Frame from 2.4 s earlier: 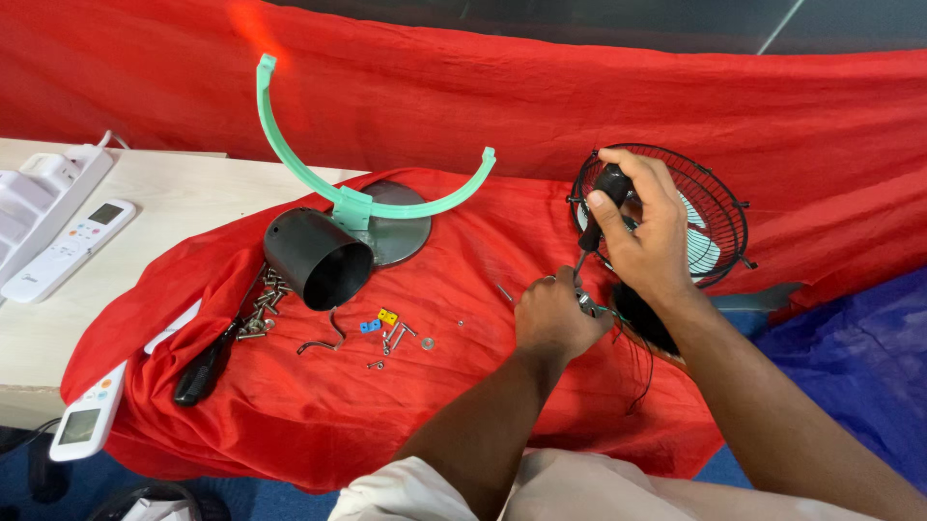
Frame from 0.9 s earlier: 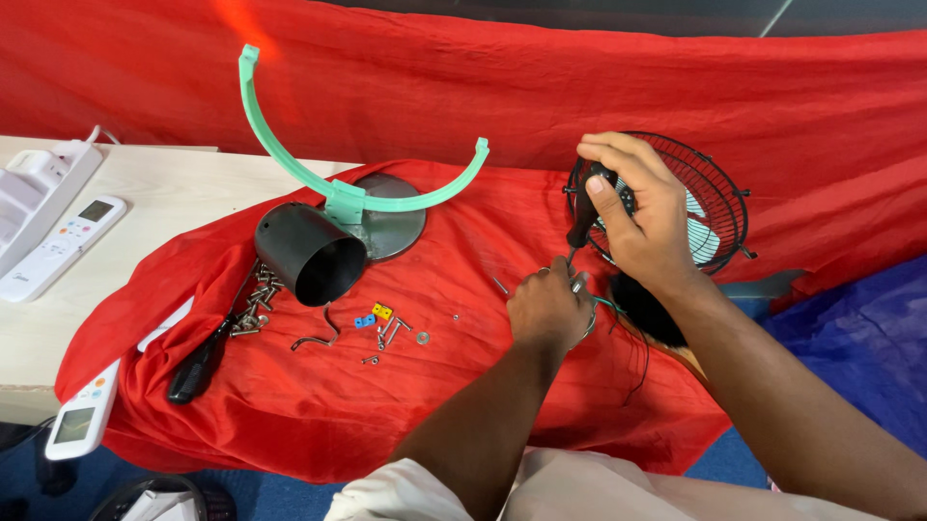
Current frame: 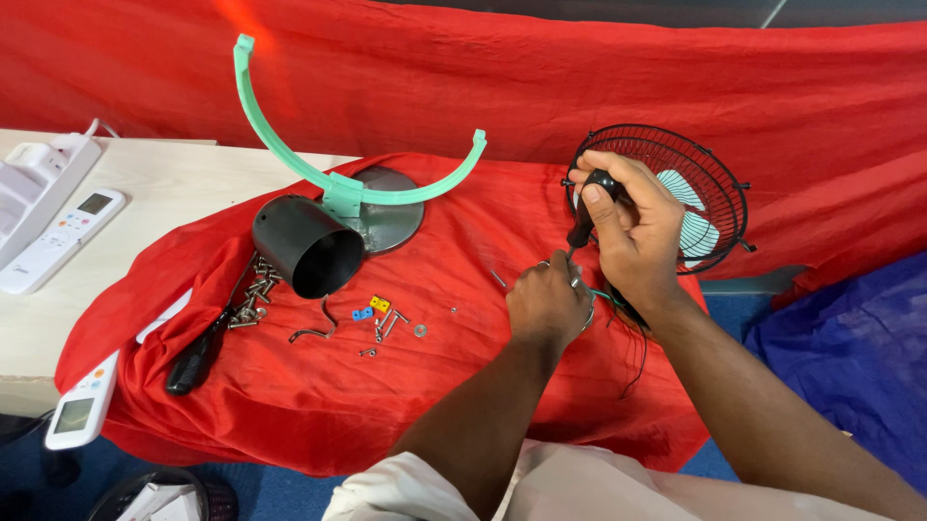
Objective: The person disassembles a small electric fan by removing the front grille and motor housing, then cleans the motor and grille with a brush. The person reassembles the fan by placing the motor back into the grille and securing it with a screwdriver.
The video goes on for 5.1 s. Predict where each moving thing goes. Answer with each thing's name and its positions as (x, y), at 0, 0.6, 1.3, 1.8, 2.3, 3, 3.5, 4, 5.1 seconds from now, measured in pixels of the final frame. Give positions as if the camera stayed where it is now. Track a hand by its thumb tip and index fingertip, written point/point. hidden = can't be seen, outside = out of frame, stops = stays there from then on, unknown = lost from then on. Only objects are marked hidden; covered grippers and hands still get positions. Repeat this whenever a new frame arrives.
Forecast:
right hand: (587, 187)/(588, 159) (574, 200)/(568, 156) (596, 196)/(586, 150) (603, 182)/(592, 155) (594, 186)/(597, 164) (589, 185)/(597, 167) (597, 189)/(579, 160) (589, 177)/(587, 152) (582, 201)/(588, 163)

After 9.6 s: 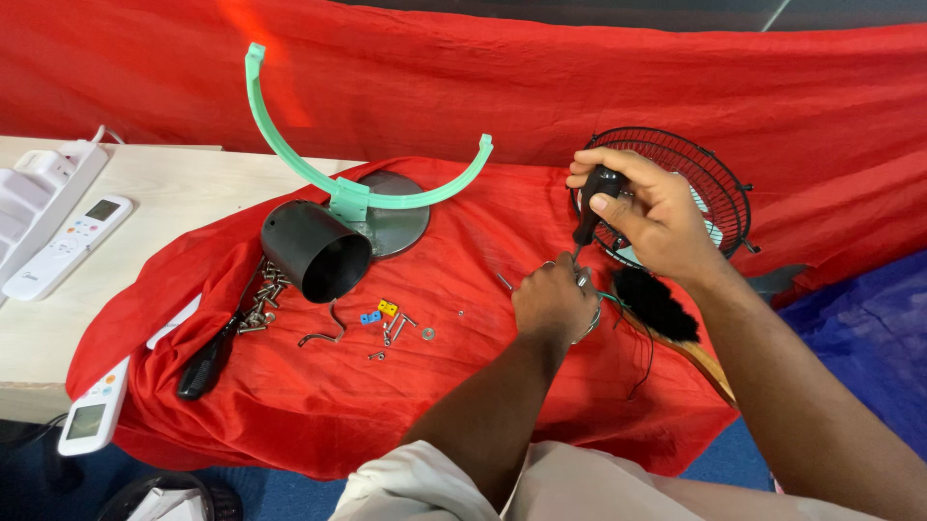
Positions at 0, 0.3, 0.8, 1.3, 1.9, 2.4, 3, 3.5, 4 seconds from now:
right hand: (594, 202)/(581, 161) (590, 203)/(594, 166) (598, 205)/(584, 150) (602, 192)/(606, 156) (594, 202)/(603, 164) (593, 207)/(590, 147) (605, 193)/(596, 155) (583, 193)/(592, 167) (607, 196)/(592, 169)

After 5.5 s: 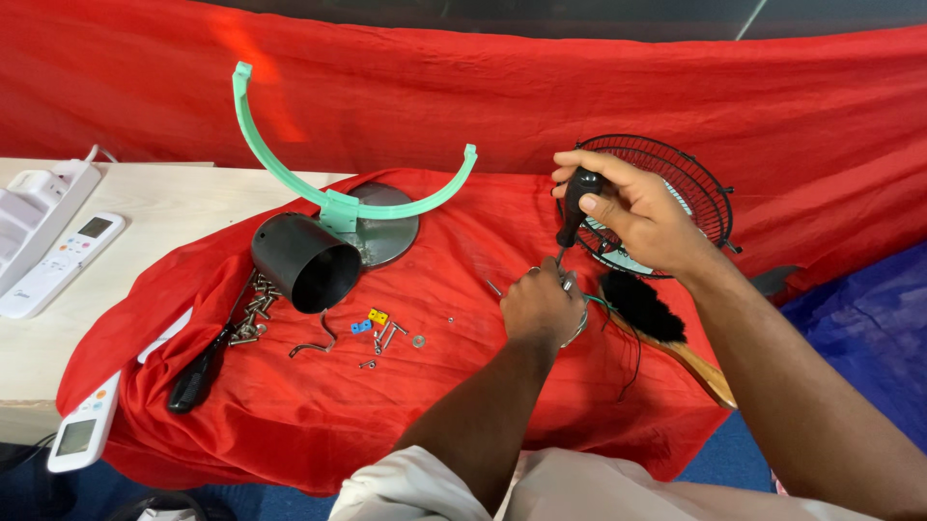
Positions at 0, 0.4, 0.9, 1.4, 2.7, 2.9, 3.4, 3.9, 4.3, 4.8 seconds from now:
right hand: (581, 206)/(561, 162) (552, 209)/(569, 174) (565, 210)/(553, 169) (557, 209)/(565, 175) (570, 210)/(560, 171) (560, 214)/(558, 177) (573, 205)/(567, 160) (556, 211)/(568, 170) (569, 202)/(562, 167) (555, 197)/(572, 170)

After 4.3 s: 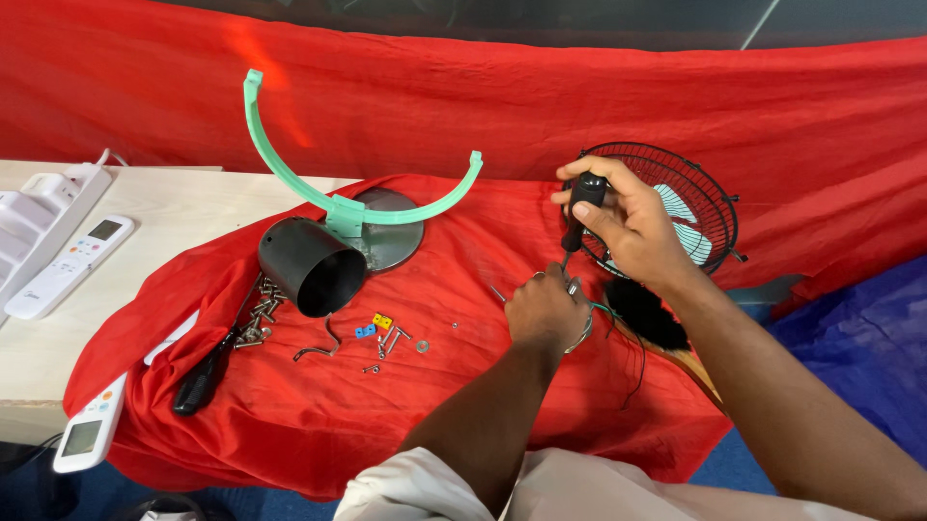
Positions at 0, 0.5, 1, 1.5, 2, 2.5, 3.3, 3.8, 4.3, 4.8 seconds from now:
black-handled screwdriver: (579, 216) (585, 220) (582, 220) (597, 221) (581, 222) (588, 215) (588, 215) (587, 218) stops
right hand: (574, 209)/(568, 175) (561, 204)/(578, 178) (581, 214)/(567, 178) (581, 196)/(602, 172) (580, 212)/(571, 180) (593, 198)/(588, 169) (567, 184)/(588, 167) (582, 206)/(580, 180) (582, 205)/(570, 168) (582, 212)/(576, 184)

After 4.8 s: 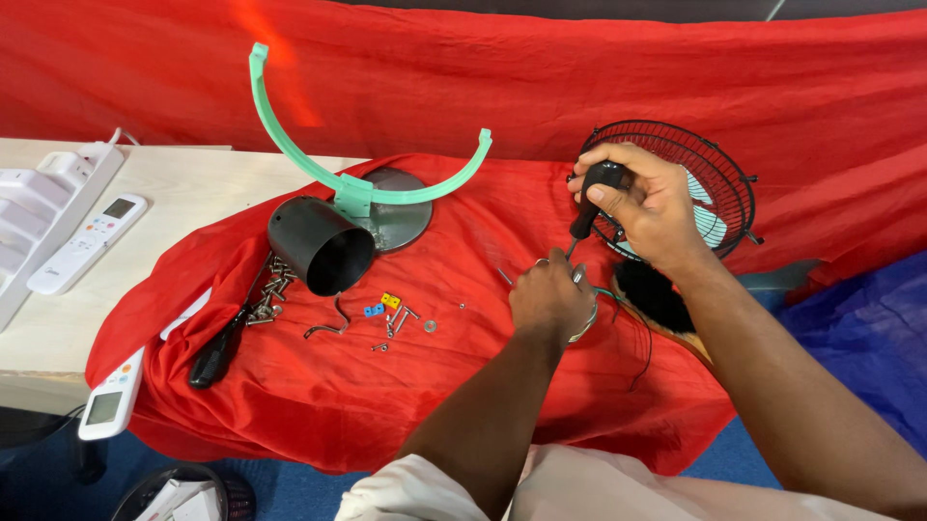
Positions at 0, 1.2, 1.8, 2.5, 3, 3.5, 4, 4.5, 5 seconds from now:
right hand: (589, 193)/(584, 164) (582, 204)/(583, 162) (567, 200)/(594, 162) (575, 202)/(591, 162) (588, 204)/(585, 160) (583, 196)/(605, 160) (586, 208)/(583, 166) (565, 196)/(594, 165) (584, 212)/(576, 188)

